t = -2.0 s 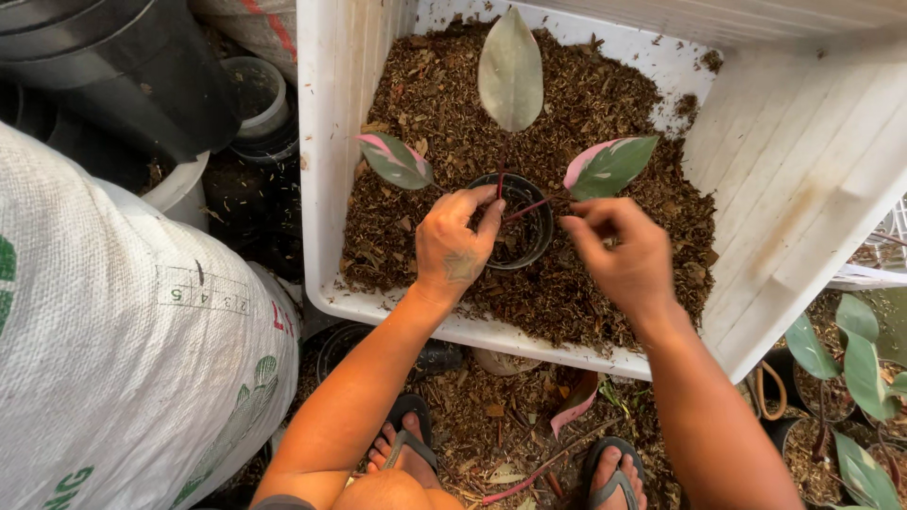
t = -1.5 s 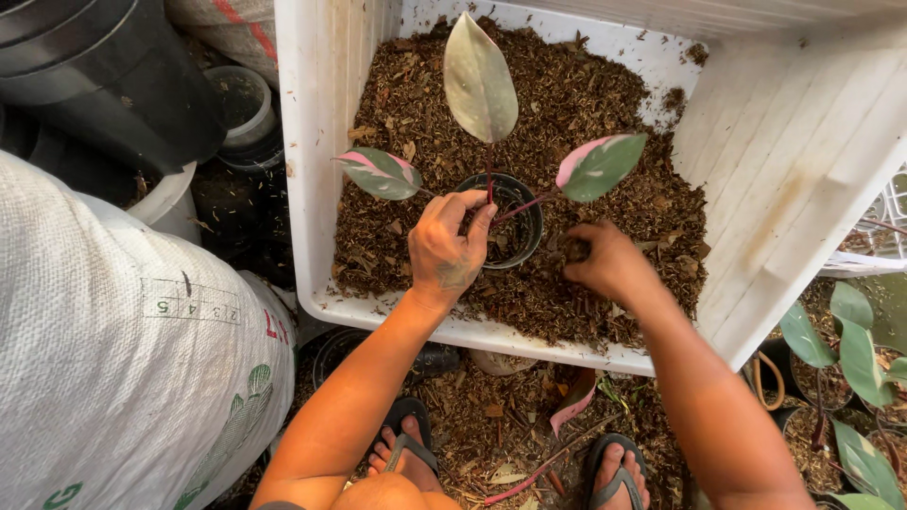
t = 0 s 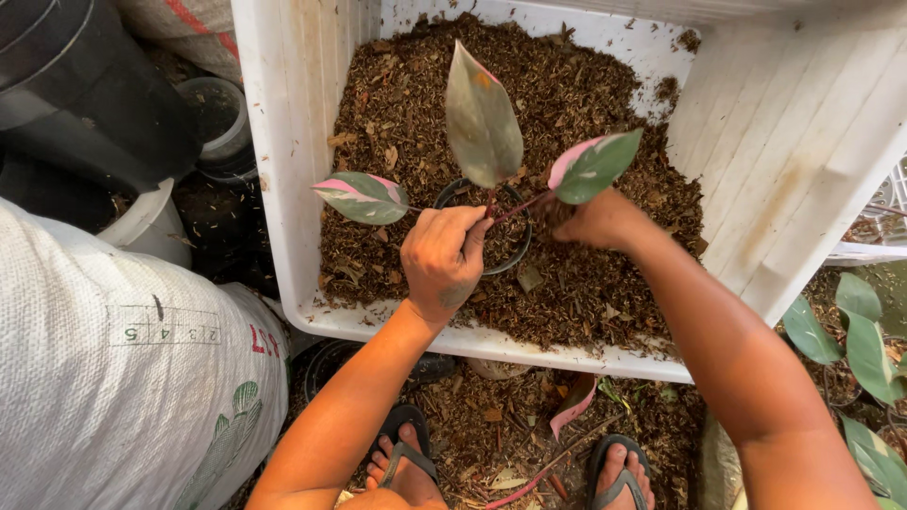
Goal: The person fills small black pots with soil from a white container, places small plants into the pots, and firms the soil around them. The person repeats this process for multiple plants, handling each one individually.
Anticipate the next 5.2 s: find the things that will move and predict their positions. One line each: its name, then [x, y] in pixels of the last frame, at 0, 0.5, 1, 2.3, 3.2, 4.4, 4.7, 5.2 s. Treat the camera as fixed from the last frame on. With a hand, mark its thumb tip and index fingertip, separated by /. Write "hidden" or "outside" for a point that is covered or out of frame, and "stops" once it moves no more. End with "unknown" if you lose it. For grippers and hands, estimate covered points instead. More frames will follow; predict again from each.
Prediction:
right hand: [551, 237]/[541, 199] [506, 191]/[491, 167] [538, 230]/[526, 194] [547, 248]/[523, 234] [533, 315]/[594, 258] [511, 201]/[467, 135] [475, 198]/[466, 180] [536, 163]/[525, 140]

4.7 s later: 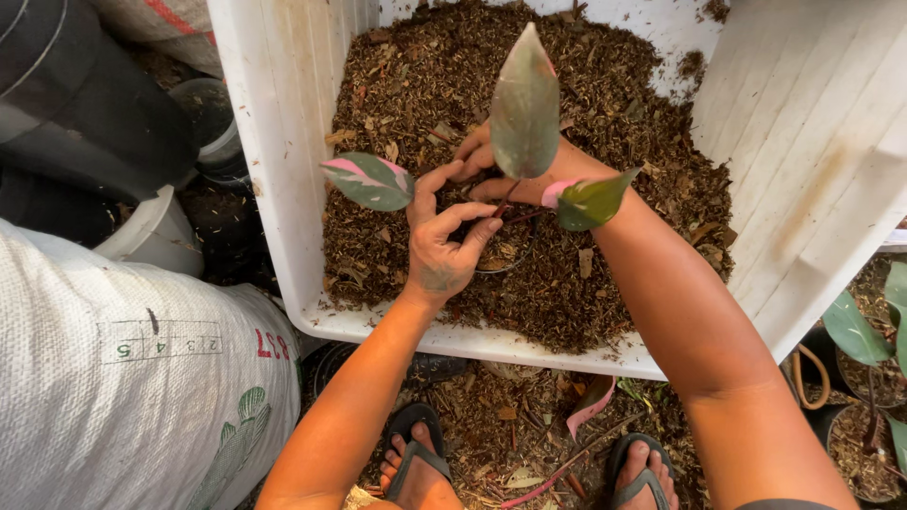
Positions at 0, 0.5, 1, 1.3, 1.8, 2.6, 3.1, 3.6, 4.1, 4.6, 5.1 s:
small black pot: [483, 227] [483, 227] [483, 227] [483, 227] [483, 227] [483, 227] [483, 227] [497, 235] [489, 228] [486, 242] [484, 246]
plant with pink and green leaves: [503, 203] [494, 194] [495, 194] [489, 192] [481, 194] [501, 200] [500, 201] [505, 201] [505, 191] [500, 211] [499, 214]
left hand: [501, 224]/[492, 213] [498, 216]/[484, 209] [499, 216]/[487, 211] [496, 214]/[485, 210] [489, 216]/[478, 212] [501, 224]/[491, 215] [493, 226]/[492, 216] [501, 227]/[494, 212] [445, 271]/[432, 245] [454, 271]/[468, 248] [464, 258]/[467, 242]
right hand: [477, 197]/[467, 179] [540, 157]/[529, 133] [560, 220]/[568, 196] [561, 295]/[567, 239] [567, 219]/[552, 191] [532, 240]/[535, 224] [560, 283]/[520, 247] [518, 253]/[548, 229] [534, 230]/[535, 205] [564, 317]/[559, 264] [598, 311]/[590, 274]

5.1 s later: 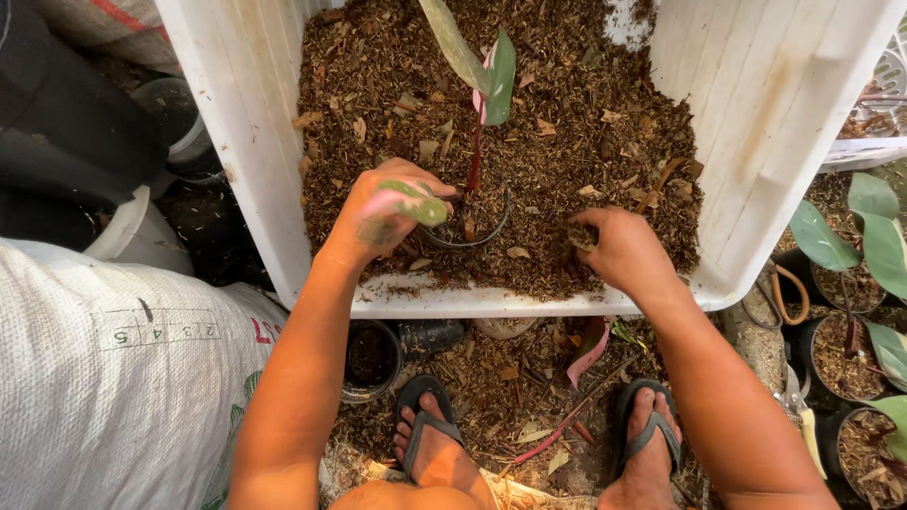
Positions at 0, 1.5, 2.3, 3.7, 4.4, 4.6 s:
small black pot: [465, 203] [467, 207] [467, 212] [450, 216] [453, 222] [452, 223]
plant with pink and green leaves: [473, 167] [478, 171] [472, 174] [462, 193] stops
left hand: [446, 215]/[447, 198] [465, 220]/[451, 165] [453, 226]/[465, 191] [409, 181]/[421, 158] [482, 185]/[486, 157] [473, 183]/[485, 165]
right hand: [582, 254]/[571, 220] [511, 196]/[518, 164] [488, 191]/[487, 175] [483, 217]/[502, 175] [498, 190]/[497, 167] [497, 184]/[495, 168]

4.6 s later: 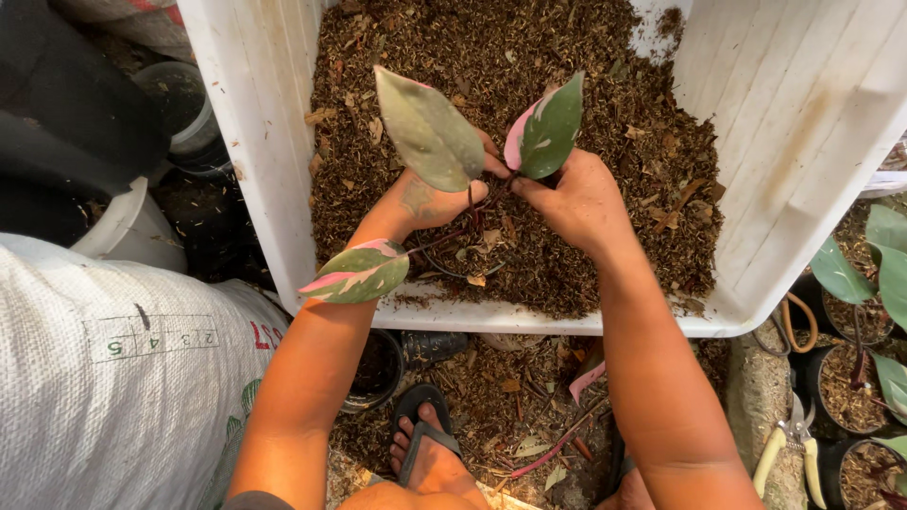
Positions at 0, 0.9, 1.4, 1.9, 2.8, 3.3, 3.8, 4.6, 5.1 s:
small black pot: [462, 232] [460, 229] [471, 208] [467, 219] [466, 226] [469, 227] stops
plant with pink and green leaves: [478, 207] [470, 209] [473, 179] [465, 193] [468, 189] [476, 195] [478, 200] [466, 202] [468, 197]
left hand: [487, 191]/[501, 173] [436, 166]/[439, 155] [430, 207]/[418, 184] [453, 263]/[434, 221] [471, 238]/[463, 215] [468, 256]/[468, 228] [455, 227]/[449, 201] [454, 232]/[444, 204] [483, 227]/[478, 217]
right hand: [513, 194]/[511, 177] [497, 226]/[494, 202] [553, 275]/[583, 216] [582, 300]/[588, 254] [514, 269]/[489, 236] [491, 259]/[488, 242] [521, 269]/[498, 240] [543, 234]/[546, 211] [524, 208]/[526, 170]

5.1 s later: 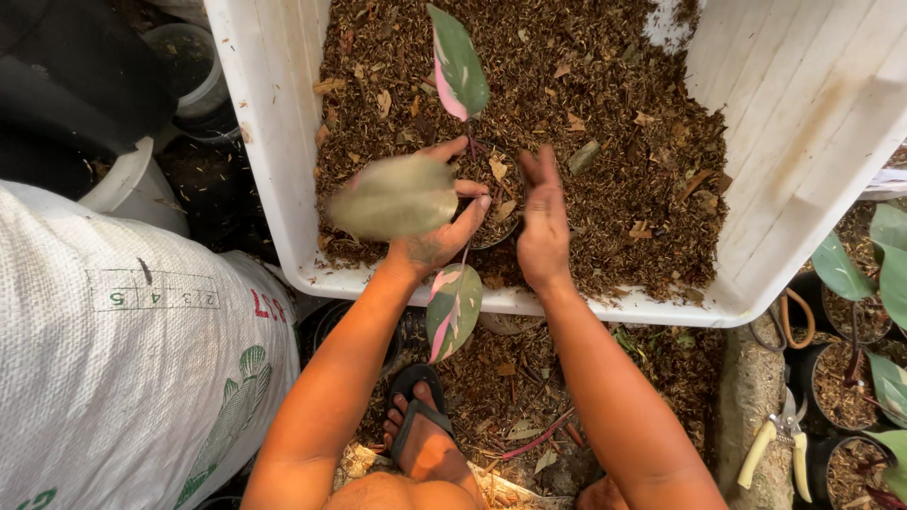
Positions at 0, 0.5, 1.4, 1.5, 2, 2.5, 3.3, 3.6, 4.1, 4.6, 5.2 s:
small black pot: [479, 203] [476, 206] [464, 198] [462, 203] [463, 218] [465, 212] [476, 216] [472, 220] [462, 207] stops
plant with pink and green leaves: [475, 173] [473, 178] [483, 174] [483, 179] [480, 191] [476, 182] [483, 180] [482, 178] [460, 189] [467, 191] [465, 195]
left hand: [489, 202]/[484, 192] [435, 225]/[419, 181] [429, 211]/[414, 185] [430, 216]/[418, 189] [449, 247]/[443, 211] [456, 216]/[451, 181] [458, 207]/[459, 164] [455, 206]/[445, 163] [458, 212]/[443, 168] [453, 219]/[427, 170] [421, 214]/[388, 163]
right hand: [530, 185]/[533, 150] [584, 223]/[599, 193] [517, 215]/[491, 179] [528, 224]/[491, 195] [498, 249]/[486, 236] [482, 230]/[491, 202] [497, 204]/[501, 174] [505, 196]/[515, 165] [482, 192]/[466, 175] [488, 179]/[490, 160] [470, 164]/[495, 174]

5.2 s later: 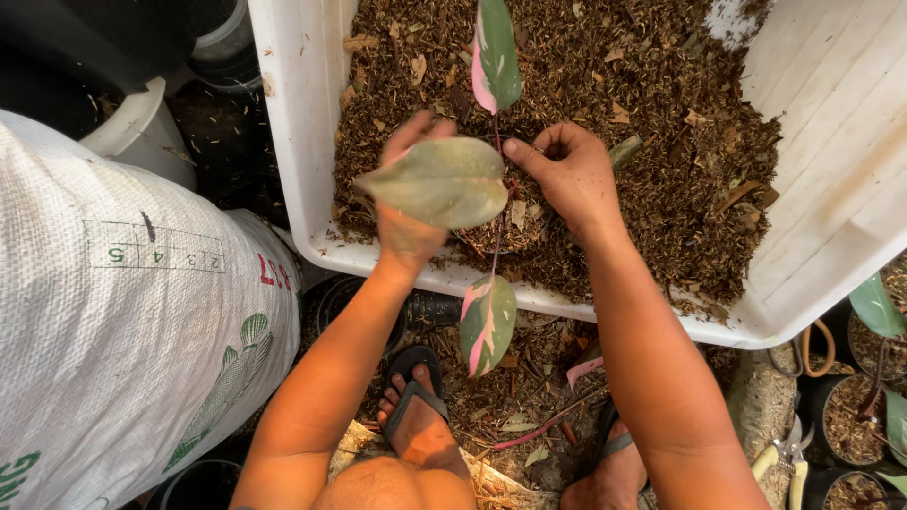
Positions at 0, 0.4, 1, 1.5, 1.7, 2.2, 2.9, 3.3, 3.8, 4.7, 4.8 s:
small black pot: [502, 194] [501, 193] [490, 202] [490, 202] [495, 201] [496, 206] [487, 203] [488, 172] [688, 15] [736, 78] [730, 81]
plant with pink and green leaves: [502, 178] [501, 179] [491, 186] [492, 185] [493, 187] [497, 186] [491, 179] [492, 143] outside outside [785, 3]
left hand: [455, 194]/[425, 134] [492, 189]/[479, 157] [454, 251]/[431, 179] [465, 252]/[465, 228] [459, 252]/[472, 236] [477, 255]/[459, 214] [483, 272]/[487, 184] [480, 233]/[450, 145] [677, 19]/outside [747, 105]/[654, 29] [737, 104]/[647, 29]
right hand: [510, 146]/[534, 160] [513, 144]/[534, 152] [536, 225]/[533, 187] [515, 251]/[505, 226] [521, 262]/[503, 245] [561, 217]/[563, 181] [520, 177]/[500, 153] [537, 168]/[543, 148] outside outside/[793, 58] outside/[799, 52]

